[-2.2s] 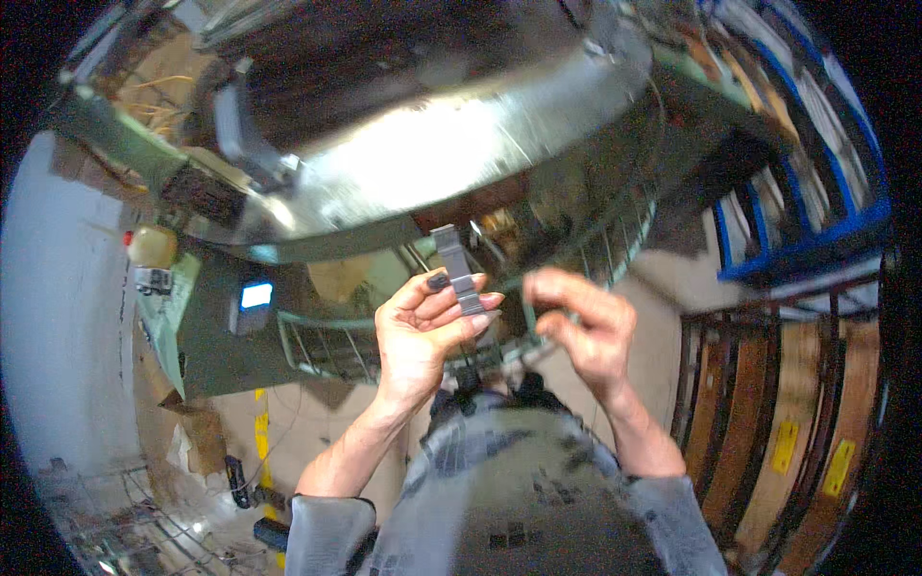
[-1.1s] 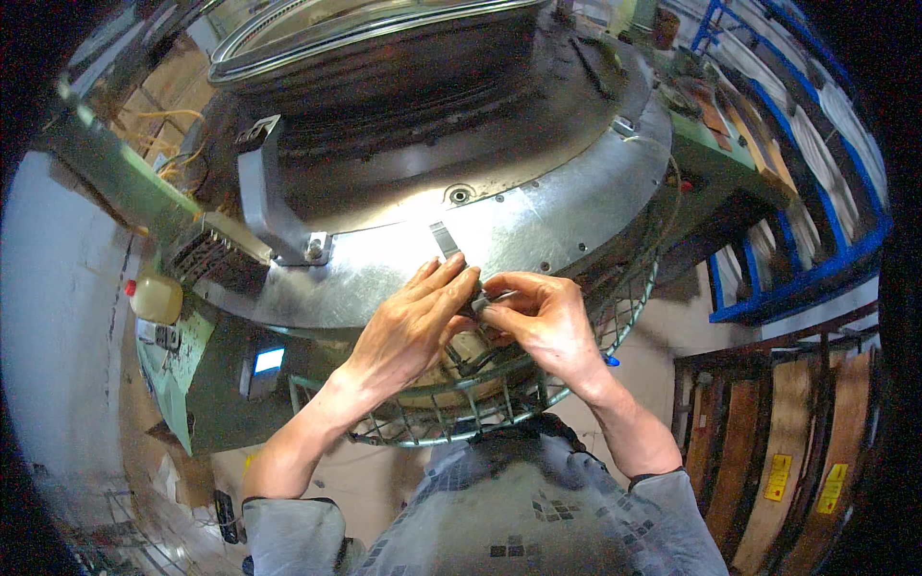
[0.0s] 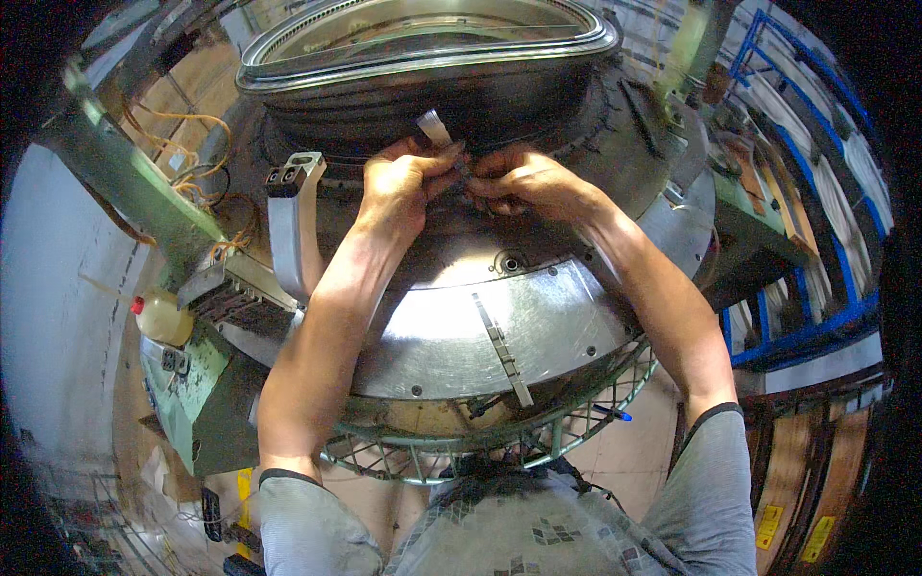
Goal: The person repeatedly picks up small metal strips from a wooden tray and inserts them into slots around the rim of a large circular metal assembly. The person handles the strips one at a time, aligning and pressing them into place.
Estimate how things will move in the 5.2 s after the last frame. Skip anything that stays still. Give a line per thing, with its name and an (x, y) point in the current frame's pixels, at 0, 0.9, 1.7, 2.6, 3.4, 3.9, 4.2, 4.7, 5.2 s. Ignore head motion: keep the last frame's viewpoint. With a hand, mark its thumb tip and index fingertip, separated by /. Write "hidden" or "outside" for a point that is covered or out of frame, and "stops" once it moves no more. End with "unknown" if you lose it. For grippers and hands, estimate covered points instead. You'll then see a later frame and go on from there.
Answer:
strip-like bundle of metal needles: (449, 148) (466, 136) stops
left hand: (448, 149)/(446, 145) (453, 200)/(456, 149) (459, 201)/(463, 158) (458, 199)/(464, 150) (462, 205)/(467, 158) (460, 202)/(466, 159) (460, 201)/(466, 156) (461, 202)/(467, 158) (462, 203)/(465, 164)
right hand: (468, 190)/(476, 200) (495, 183)/(480, 178) (480, 174)/(477, 180) (485, 180)/(479, 178) (490, 179)/(479, 177) (481, 173)/(483, 184) (490, 180)/(480, 178) (482, 175)/(485, 186) (481, 174)/(484, 186)

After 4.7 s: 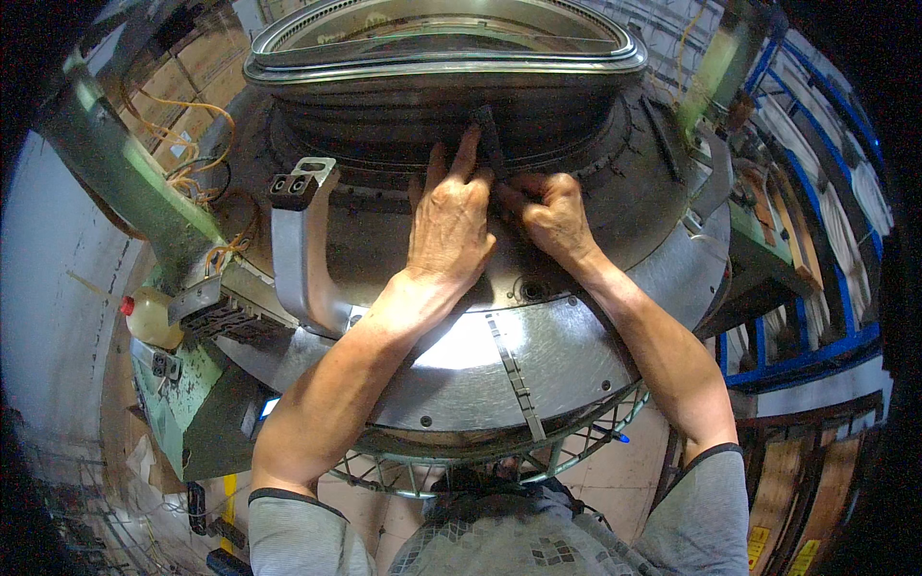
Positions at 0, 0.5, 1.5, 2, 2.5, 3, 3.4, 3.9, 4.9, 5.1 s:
left hand: (479, 218)/(489, 172) (479, 219)/(486, 178) (478, 222)/(486, 184) (476, 225)/(485, 186) (477, 221)/(485, 186) (477, 223)/(483, 186) (474, 223)/(480, 193) (471, 222)/(480, 191) stops

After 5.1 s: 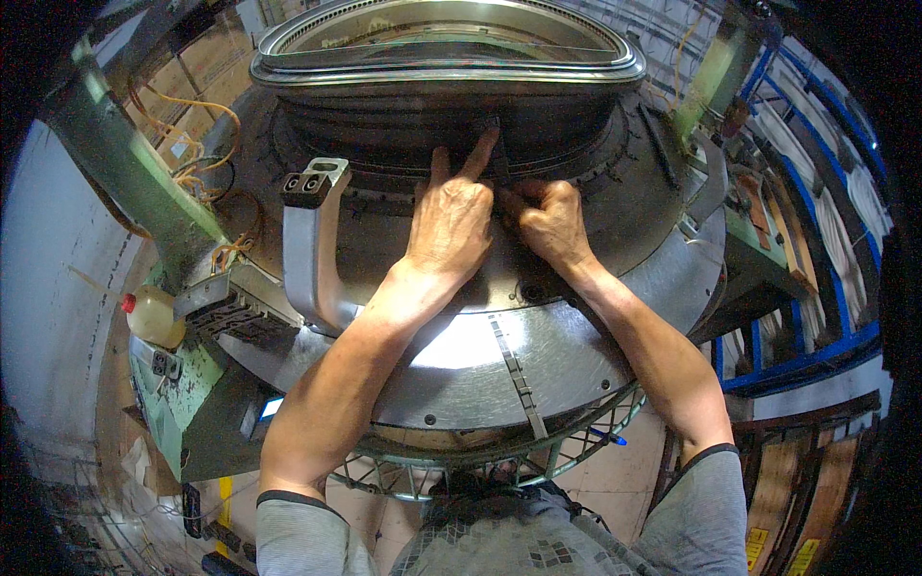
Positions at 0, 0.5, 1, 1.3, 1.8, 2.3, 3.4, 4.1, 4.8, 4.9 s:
left hand: (470, 223)/(477, 192) (473, 222)/(480, 194) (473, 227)/(477, 205) (471, 220)/(474, 198) (467, 221)/(477, 196) (469, 216)/(478, 191) (467, 218)/(480, 184) (465, 214)/(471, 198) (449, 204)/(475, 143) (446, 197)/(476, 130)
right hand: (515, 202)/(508, 199) (512, 201)/(509, 200) (516, 204)/(512, 200) (518, 207)/(525, 208) (508, 199)/(508, 202) (507, 195)/(507, 203) (508, 198)/(507, 199) (515, 209)/(517, 208) (498, 205)/(502, 208) (490, 206)/(506, 213)

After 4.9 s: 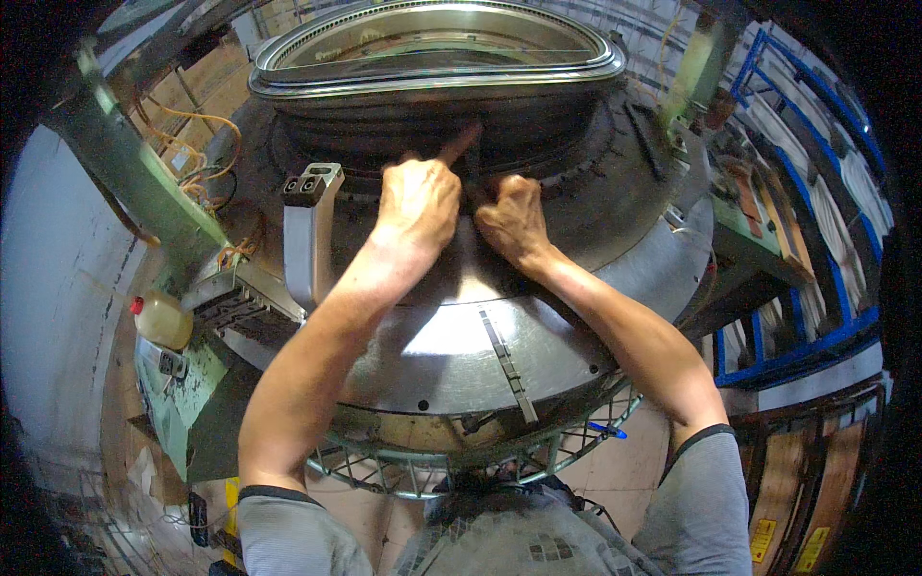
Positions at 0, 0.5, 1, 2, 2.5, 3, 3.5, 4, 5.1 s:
strip-like bundle of metal needles: (474, 157) (472, 173) (472, 138) (473, 134) (456, 134) hidden hidden hidden hidden
strip-like bundle of metal needles: (509, 366) (509, 366) (509, 366) (509, 366) (509, 366) (509, 366) (509, 366) (500, 285) (499, 160)
left hand: (437, 198)/(462, 134) (427, 203)/(425, 197) (408, 157)/(403, 156) (406, 163)/(394, 164) (400, 168)/(397, 164) (402, 172)/(404, 163) (459, 321)/(476, 300) (494, 268)/(488, 248) (473, 165)/(483, 160)
right hand: (479, 205)/(494, 211) (486, 211)/(494, 218) (458, 143)/(475, 147) (456, 146)/(496, 145) (471, 136)/(459, 127) (480, 135)/(462, 132) (547, 383)/(557, 367) (531, 347)/(536, 311) (504, 201)/(500, 208)

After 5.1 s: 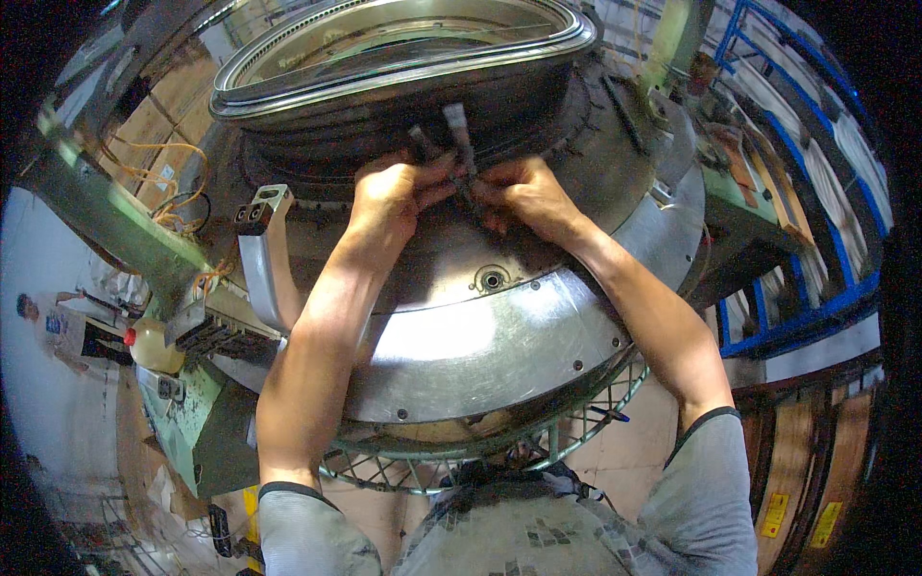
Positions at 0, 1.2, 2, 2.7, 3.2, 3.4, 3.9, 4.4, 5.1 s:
left hand: (435, 160)/(446, 154) (428, 180)/(441, 173) (429, 182)/(441, 175) (434, 178)/(442, 177) (434, 180)/(441, 181) (434, 182)/(441, 183) (429, 192)/(445, 181) (438, 177)/(444, 182) (431, 190)/(447, 180)
right hand: (474, 193)/(472, 201) (480, 180)/(486, 194) (479, 181)/(482, 188) (483, 181)/(483, 187) (484, 180)/(489, 193) (483, 180)/(487, 191) (483, 182)/(485, 187) stops

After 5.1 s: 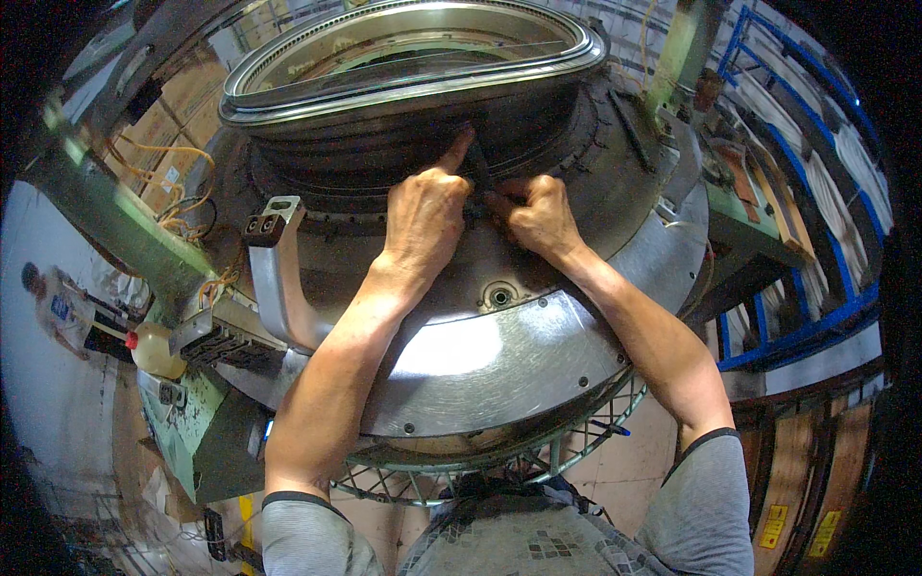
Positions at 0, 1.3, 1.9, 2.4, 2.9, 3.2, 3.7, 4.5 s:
strip-like bundle of metal needles: (478, 160) (464, 140) (454, 142) (457, 153) (478, 165) (489, 156) stops
left hand: (440, 204)/(455, 195) (426, 175)/(449, 115) (412, 184)/(415, 185) (441, 158)/(447, 142) (479, 170)/(478, 157) (468, 202)/(479, 178) (471, 208)/(484, 175) (474, 219)/(488, 185)
right hand: (492, 197)/(494, 199) (454, 145)/(473, 150) (458, 131)/(453, 136) (465, 166)/(455, 166) (499, 213)/(496, 219) (510, 199)/(503, 200) (512, 197)/(506, 198) (526, 204)/(508, 201)

